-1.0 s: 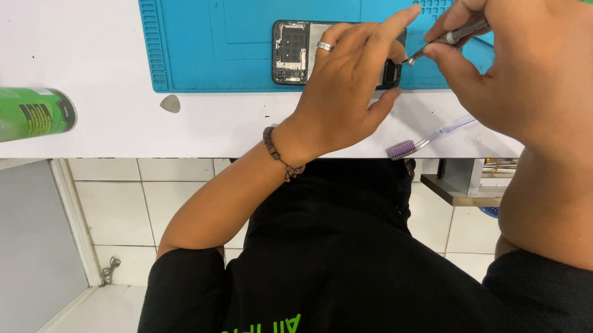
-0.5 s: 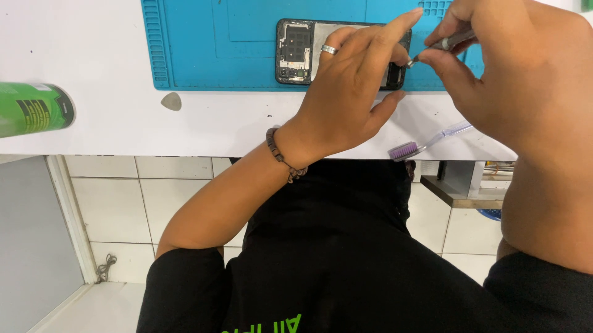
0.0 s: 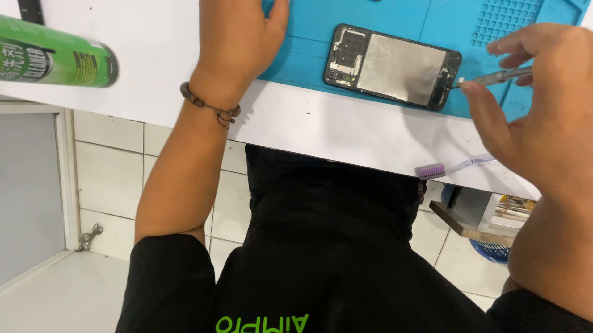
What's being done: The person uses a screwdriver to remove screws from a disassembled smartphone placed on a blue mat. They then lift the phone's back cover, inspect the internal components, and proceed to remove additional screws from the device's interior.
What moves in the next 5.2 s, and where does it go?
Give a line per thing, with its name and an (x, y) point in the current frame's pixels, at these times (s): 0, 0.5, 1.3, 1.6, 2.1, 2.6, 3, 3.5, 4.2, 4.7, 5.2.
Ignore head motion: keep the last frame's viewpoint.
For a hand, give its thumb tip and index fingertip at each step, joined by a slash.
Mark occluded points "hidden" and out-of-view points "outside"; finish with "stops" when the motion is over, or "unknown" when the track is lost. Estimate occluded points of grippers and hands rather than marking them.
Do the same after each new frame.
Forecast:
silver precision screwdriver: (505, 75) (510, 69) (512, 73) (572, 78) (555, 89) (562, 97) (550, 103) (508, 93) (481, 98) (485, 96) (480, 93)
right hand: (471, 76)/(506, 56) (480, 70)/(525, 47) (481, 66)/(511, 53) (541, 58)/(592, 68) (538, 79)/outside (551, 92)/outside (519, 99)/(587, 111) (478, 89)/(510, 89) (431, 104)/(493, 84) (469, 93)/(467, 88) (434, 91)/(490, 86)

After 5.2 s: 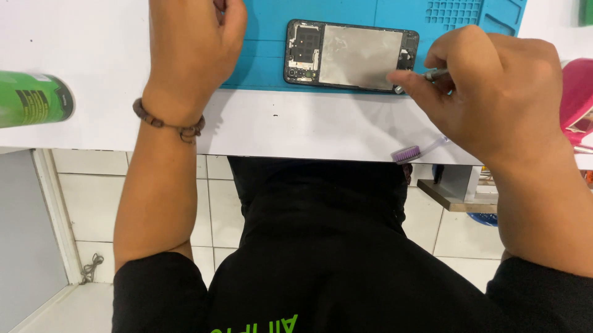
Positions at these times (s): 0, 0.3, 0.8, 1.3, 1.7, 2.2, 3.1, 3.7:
silver precision screwdriver: (439, 74) (438, 77) (508, 70) (499, 75) (470, 37) (507, 38) (476, 67) (466, 66)
left hand: outside/(214, 16) (311, 55)/(308, 62) (382, 78)/(377, 27) (391, 72)/(386, 30) (391, 75)/(422, 22) (401, 51)/(386, 3) (404, 108)/(425, 53) (404, 109)/(425, 56)
right hand: (396, 78)/(447, 67) (402, 74)/(442, 63) (519, 53)/(498, 55) (468, 74)/(537, 74) (445, 46)/(473, 38) (492, 45)/(543, 33) (440, 68)/(480, 62) (432, 69)/(469, 61)

